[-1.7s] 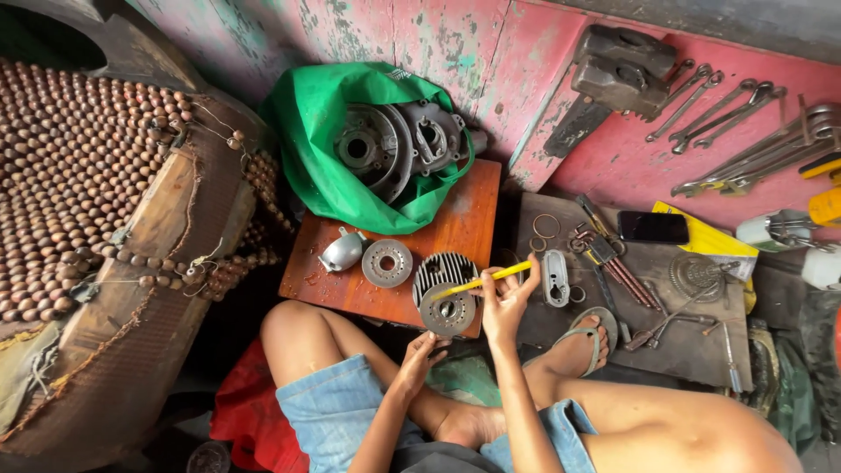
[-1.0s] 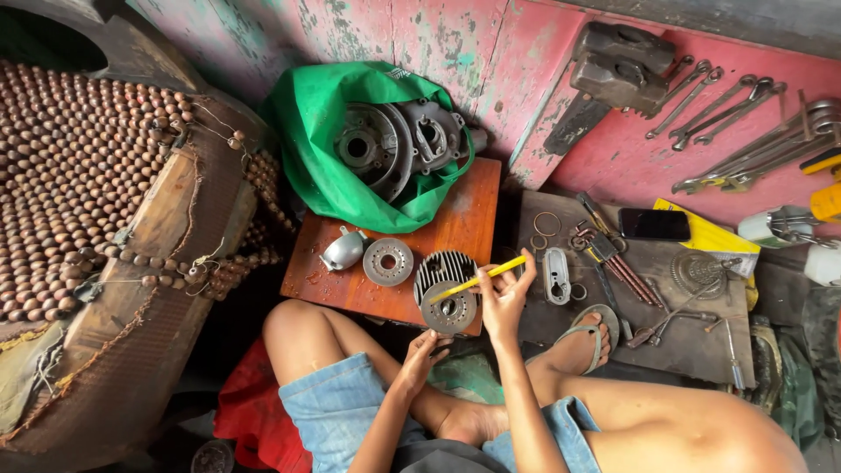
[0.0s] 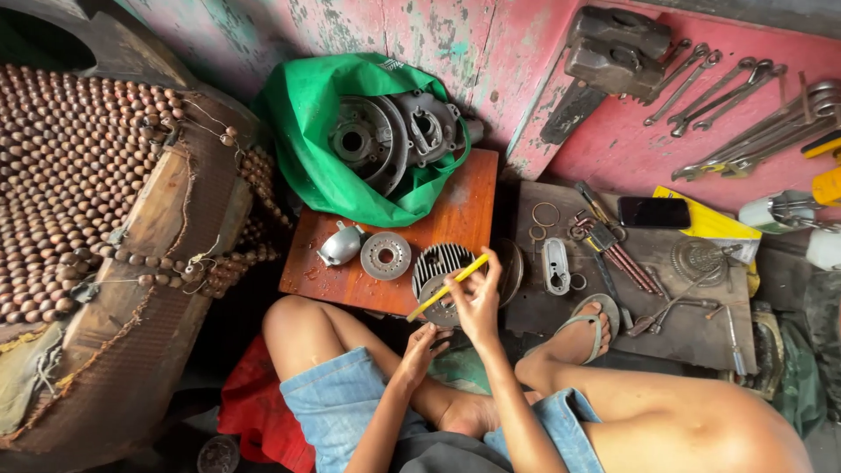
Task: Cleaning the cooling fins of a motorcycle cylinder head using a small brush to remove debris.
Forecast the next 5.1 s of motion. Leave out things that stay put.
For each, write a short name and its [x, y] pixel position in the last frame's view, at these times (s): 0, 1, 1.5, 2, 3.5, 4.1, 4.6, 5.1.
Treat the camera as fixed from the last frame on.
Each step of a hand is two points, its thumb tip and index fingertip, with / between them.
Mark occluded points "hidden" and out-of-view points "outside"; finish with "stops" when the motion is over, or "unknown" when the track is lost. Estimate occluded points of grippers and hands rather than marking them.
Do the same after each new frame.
small yellow-handled brush: [448, 288] [475, 277] [453, 286] [472, 274] [481, 258] [481, 258] [480, 261] [463, 272]
left hand: [434, 324]/[446, 325] [434, 324]/[446, 322] [431, 328]/[443, 324] [429, 328]/[442, 324] [427, 332]/[435, 326] [425, 334]/[427, 325] [411, 346]/[414, 336] [416, 335]/[421, 334]
right hand: [448, 282]/[484, 248] [477, 271]/[520, 247] [452, 281]/[489, 251] [474, 270]/[519, 250] [479, 255]/[515, 235] [474, 256]/[505, 232] [476, 258]/[508, 236] [463, 263]/[494, 237]

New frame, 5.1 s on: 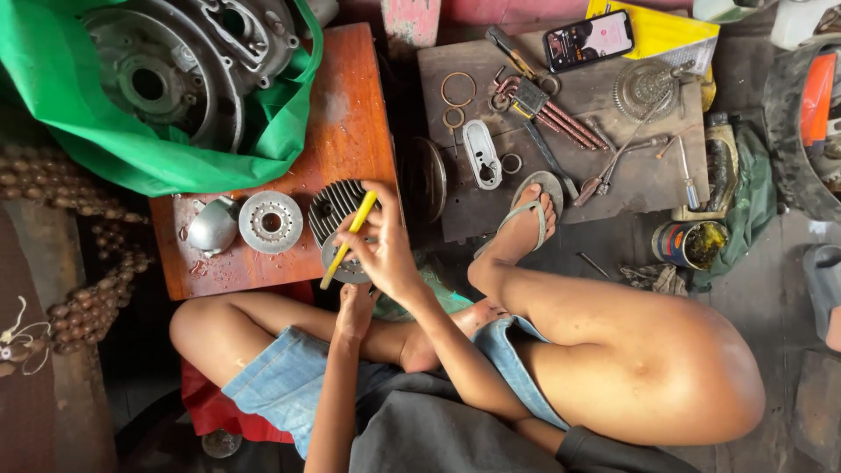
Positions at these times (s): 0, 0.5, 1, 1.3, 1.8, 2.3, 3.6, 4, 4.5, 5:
small yellow-handled brush: [348, 239] [378, 214] [368, 220] [373, 221] [358, 234] [347, 247] [367, 226] [373, 222] [366, 228] [344, 249]
left hand: [352, 282]/[359, 277] [354, 279]/[365, 269] [353, 278]/[363, 262] [354, 277]/[366, 260] [354, 275]/[370, 263] stops
right hand: [345, 228]/[373, 179] [358, 223]/[399, 180] [364, 220]/[409, 179] [368, 217]/[416, 178] [358, 225]/[402, 182] [348, 235]/[389, 186] [366, 221]/[412, 178] [371, 216]/[417, 175] [367, 222]/[414, 180] [347, 236]/[388, 189]

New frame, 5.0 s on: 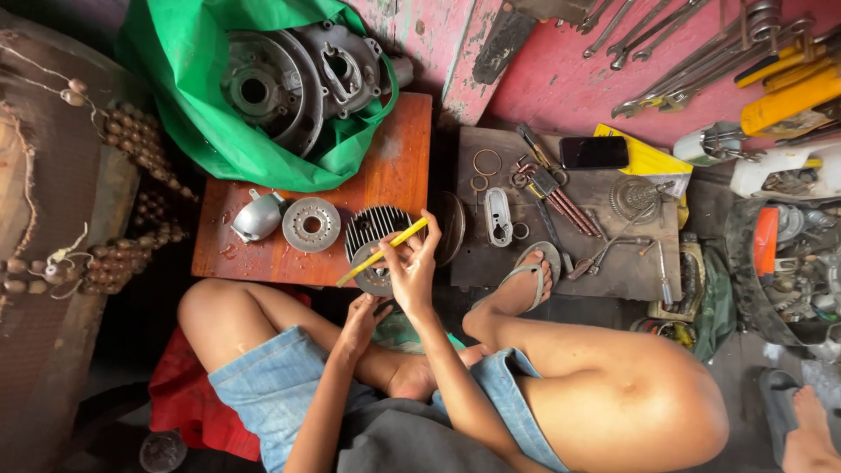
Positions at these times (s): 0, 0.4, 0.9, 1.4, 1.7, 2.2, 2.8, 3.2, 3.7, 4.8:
small yellow-handled brush: [382, 252] [392, 248] [405, 239] [418, 235] [396, 242] [419, 235] [385, 251] [386, 250] [419, 237] [413, 236]
right hand: [388, 241]/[433, 211] [398, 237]/[444, 211] [407, 233]/[451, 206] [420, 229]/[468, 206] [401, 237]/[447, 210] [421, 229]/[468, 207] [389, 241]/[434, 210] [392, 240]/[438, 210] [420, 231]/[467, 208] [413, 233]/[460, 209]

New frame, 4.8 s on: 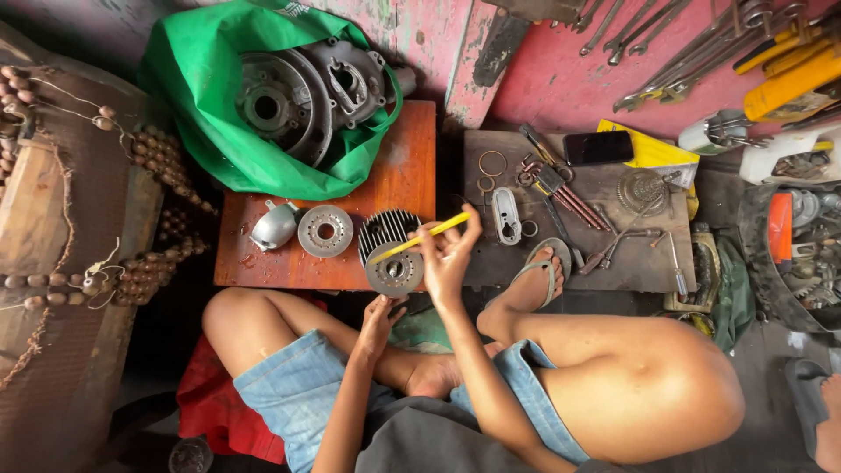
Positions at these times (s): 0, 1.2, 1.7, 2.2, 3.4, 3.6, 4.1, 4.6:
small yellow-handled brush: [420, 238] [414, 242] [421, 240] [399, 251] [403, 251] [430, 236] [411, 250] [398, 255]
left hand: [384, 294]/[400, 290] [384, 293]/[400, 288] [384, 291]/[400, 288] [385, 291]/[400, 288] [387, 291]/[403, 287] [388, 290]/[404, 287] [393, 292]/[405, 289] [433, 321]/[428, 313]
right hand: [420, 234]/[465, 208] [412, 237]/[455, 207] [423, 234]/[468, 208] [406, 240]/[449, 211] [409, 241]/[452, 212] [429, 231]/[475, 208] [415, 241]/[459, 214] [401, 246]/[445, 217]

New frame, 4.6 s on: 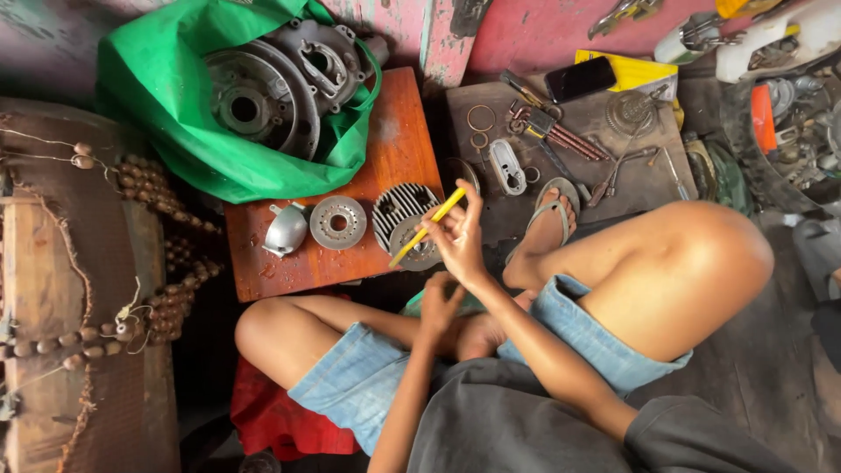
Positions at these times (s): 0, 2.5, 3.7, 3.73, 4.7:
small yellow-handled brush: [427, 227] [446, 222] [428, 226] [430, 222] [440, 215]
left hand: [467, 287]/[460, 281] [497, 346]/[498, 341] [498, 337]/[499, 336] stops
right hand: [428, 219]/[467, 179] [450, 211]/[497, 183] [431, 216]/[476, 189] [435, 212]/[480, 186] [441, 207]/[488, 181]

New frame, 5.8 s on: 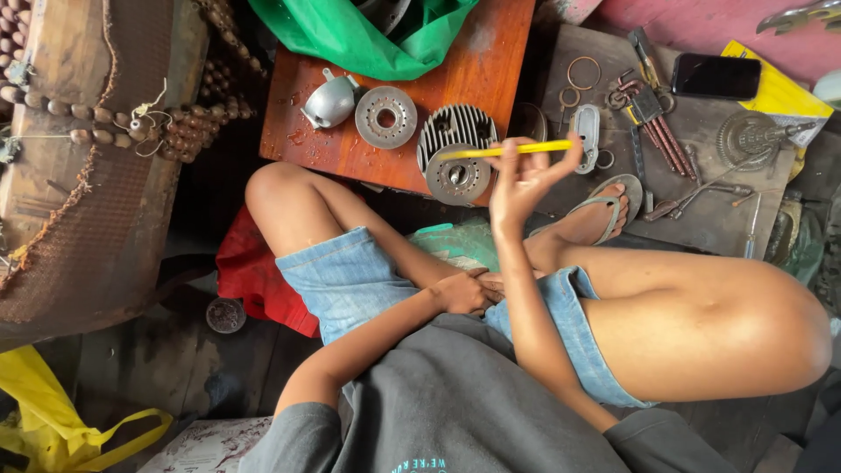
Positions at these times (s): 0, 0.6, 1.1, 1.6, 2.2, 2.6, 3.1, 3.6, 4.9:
small yellow-handled brush: [505, 151] [506, 147] [510, 147] [475, 159] [514, 143] [516, 147] [473, 160] [519, 149] [490, 164]
left hand: [485, 314]/[478, 305] [485, 312]/[481, 305] [486, 312]/[481, 305] [484, 314]/[483, 308] [486, 312]/[482, 306] [486, 317]/[482, 309] [484, 315]/[477, 307] [490, 322]/[485, 315] [484, 324]/[486, 321]
right hand: [511, 143]/[575, 136] [507, 140]/[572, 132] [516, 142]/[579, 136] [486, 148]/[547, 133] [514, 136]/[576, 126] [518, 141]/[580, 131] [483, 149]/[544, 129] [520, 146]/[581, 133] [500, 155]/[516, 139]

